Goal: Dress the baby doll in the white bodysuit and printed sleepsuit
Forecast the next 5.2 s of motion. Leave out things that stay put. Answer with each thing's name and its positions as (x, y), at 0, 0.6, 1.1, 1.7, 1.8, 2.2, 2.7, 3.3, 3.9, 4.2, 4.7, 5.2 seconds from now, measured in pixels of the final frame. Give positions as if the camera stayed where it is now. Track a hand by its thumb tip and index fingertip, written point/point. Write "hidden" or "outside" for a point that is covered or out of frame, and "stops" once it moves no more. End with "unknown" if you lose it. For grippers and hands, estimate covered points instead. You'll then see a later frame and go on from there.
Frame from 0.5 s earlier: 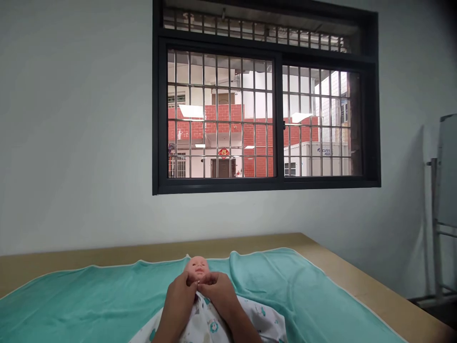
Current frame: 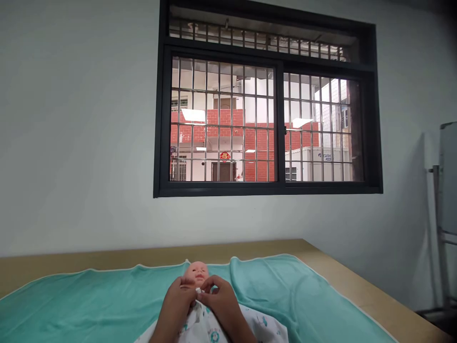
white printed baby sleepsuit: (204, 330) (202, 330) (203, 339) outside outside outside outside outside stops
left hand: (197, 292)/(195, 283) (195, 295)/(192, 282) (196, 296)/(192, 282) (195, 301)/(192, 301) (195, 308)/(192, 314) (201, 317)/(191, 324) (191, 316)/(185, 323) (196, 312)/(192, 320) (204, 311)/(192, 320) stops
right hand: (200, 297)/(201, 292) (200, 299)/(202, 305) (202, 289)/(204, 296) (201, 300)/(214, 311) (198, 309)/(216, 321) (208, 328)/(215, 328) (194, 306)/(206, 325) (210, 306)/(211, 315) (206, 305)/(206, 305) (204, 301)/(209, 297) (204, 302)/(206, 299) (204, 302)/(205, 301)

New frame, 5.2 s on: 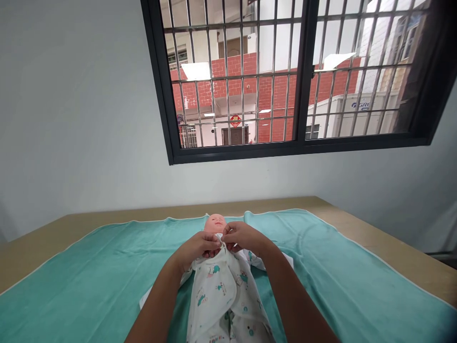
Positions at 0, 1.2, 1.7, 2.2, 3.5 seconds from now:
right hand: (224, 241)/(225, 240) (226, 254)/(222, 244) (226, 255)/(223, 244) (225, 250)/(226, 241) (229, 251)/(226, 242)

